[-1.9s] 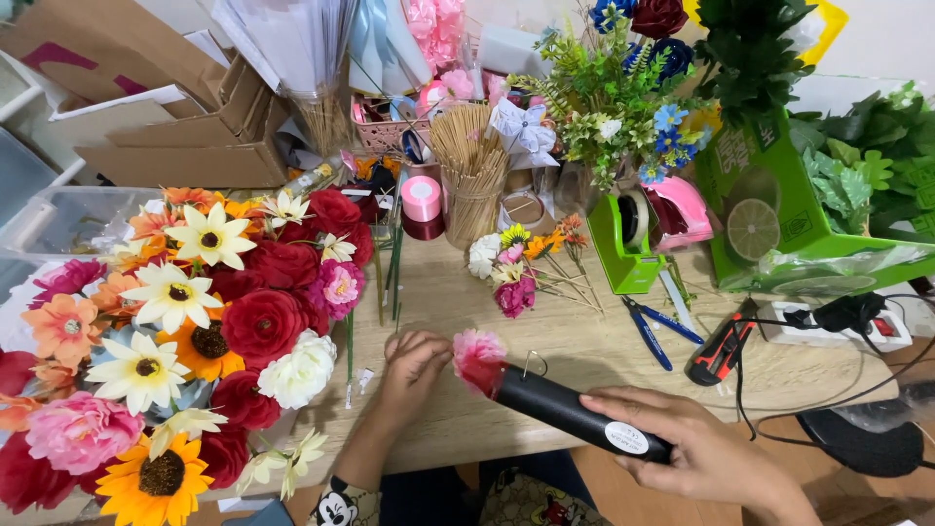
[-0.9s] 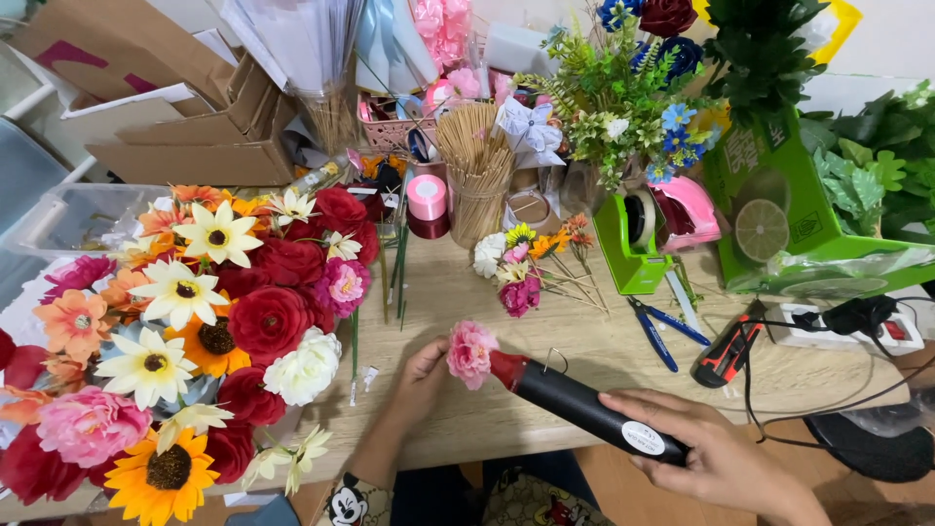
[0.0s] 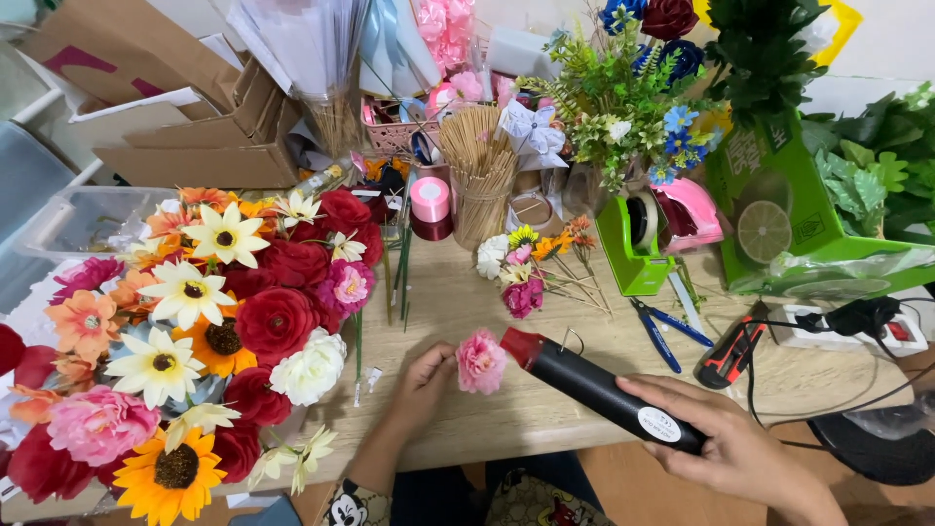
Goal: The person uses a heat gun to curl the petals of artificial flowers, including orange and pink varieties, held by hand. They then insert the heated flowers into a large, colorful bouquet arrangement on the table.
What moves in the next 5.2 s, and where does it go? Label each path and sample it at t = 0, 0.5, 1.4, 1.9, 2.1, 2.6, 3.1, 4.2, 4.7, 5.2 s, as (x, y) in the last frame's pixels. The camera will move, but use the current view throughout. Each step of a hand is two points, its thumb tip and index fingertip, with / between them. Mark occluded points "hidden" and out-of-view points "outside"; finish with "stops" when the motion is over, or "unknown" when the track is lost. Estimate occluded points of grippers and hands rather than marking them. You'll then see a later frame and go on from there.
black heat gun with red nozzle: (602, 392) (588, 392) (595, 401) (595, 403) (580, 407) (587, 422) (590, 394) (585, 428) (614, 420) (600, 399)
light pink artificial flower: (481, 362) (481, 365) (478, 363) (478, 362) (476, 363) (475, 364) (482, 368) (484, 357) (482, 369) (494, 385)
left hand: (456, 359)/(468, 366) (458, 362)/(471, 370) (457, 361)/(468, 370) (455, 360)/(469, 366) (455, 359)/(468, 367) (454, 360)/(467, 369) (461, 367)/(475, 372) (463, 359)/(479, 363) (459, 361)/(472, 375) (471, 370)/(480, 378)
right hand: (649, 446)/(622, 383) (640, 445)/(606, 387) (651, 453)/(615, 396) (653, 458)/(614, 400) (638, 458)/(598, 402) (644, 470)/(602, 414) (648, 449)/(612, 390) (644, 473)/(601, 420) (670, 475)/(634, 413) (654, 455)/(620, 396)

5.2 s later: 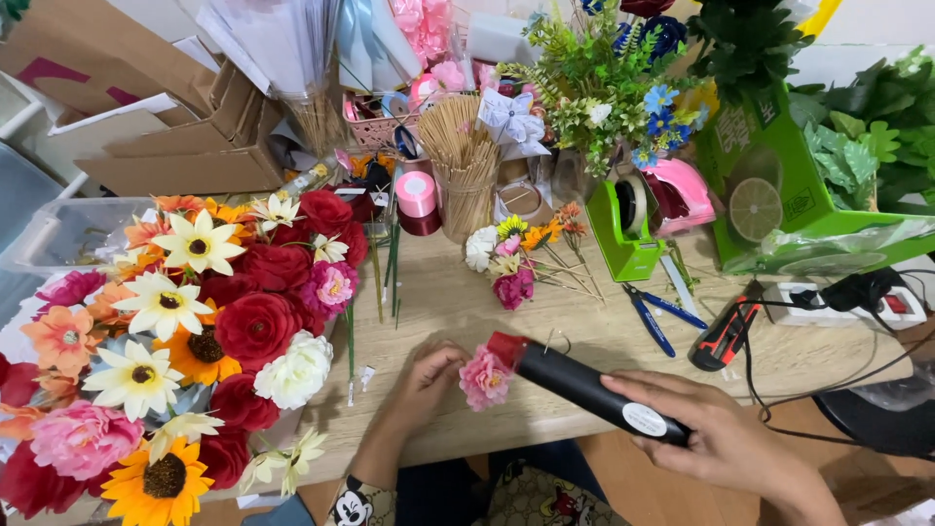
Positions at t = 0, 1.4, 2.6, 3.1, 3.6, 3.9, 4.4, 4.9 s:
black heat gun with red nozzle: (587, 387) (586, 397) (541, 334) (534, 323) stops
light pink artificial flower: (485, 377) (469, 351) (451, 370) (484, 404) (481, 390) (484, 390) (495, 381) (488, 387)
left hand: (461, 363)/(470, 371) (457, 349)/(472, 346) (451, 383)/(453, 362) (475, 398)/(486, 386) (479, 396)/(489, 383) (481, 399)/(489, 377) (487, 393)/(495, 381) (490, 391)/(494, 372)
right hand: (643, 441)/(608, 384) (642, 449)/(605, 394) (569, 375)/(555, 330) (502, 402)/(478, 347) (497, 381)/(483, 343) (508, 392)/(501, 341) (492, 400)/(475, 344) (480, 463)/(509, 319)

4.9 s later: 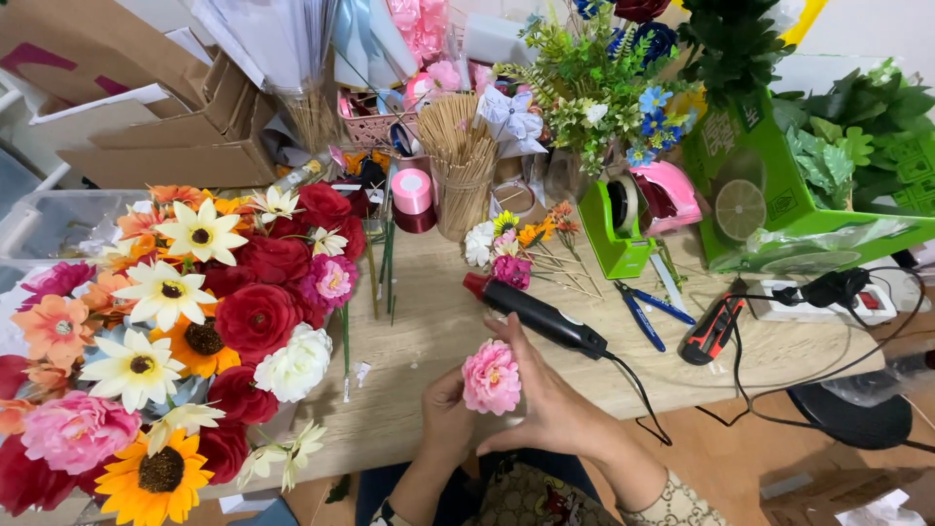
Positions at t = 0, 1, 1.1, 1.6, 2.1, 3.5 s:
left hand: (491, 381)/(494, 363) (491, 390)/(495, 385) (486, 386)/(489, 379) (483, 381)/(482, 387) (486, 382)/(486, 386) (481, 390)/(479, 379)
right hand: (485, 451)/(514, 308) (518, 412)/(521, 336) (520, 429)/(533, 353) (522, 458)/(525, 402) (516, 460)/(526, 397) (475, 464)/(491, 318)

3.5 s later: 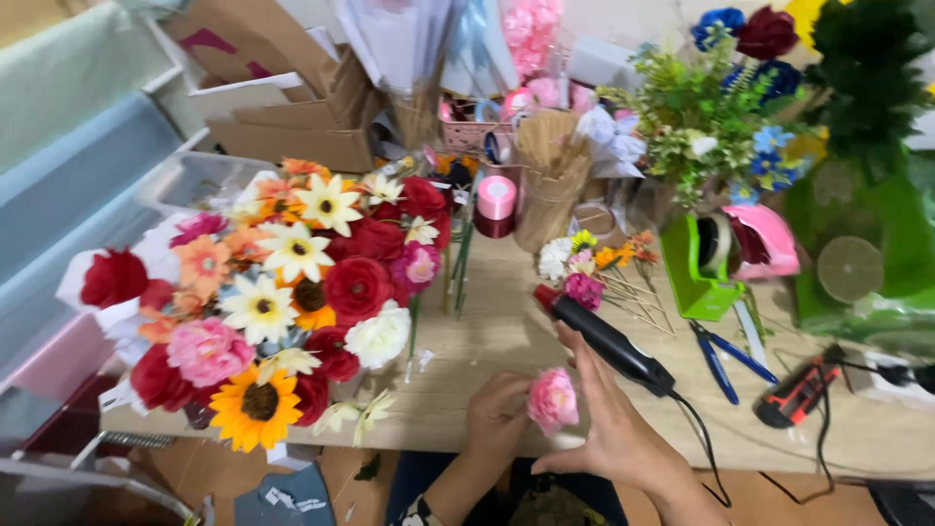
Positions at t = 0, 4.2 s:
left hand: (544, 399)/(544, 388) (440, 387)/(443, 384)
right hand: (530, 469)/(571, 329) (360, 262)/(342, 199)

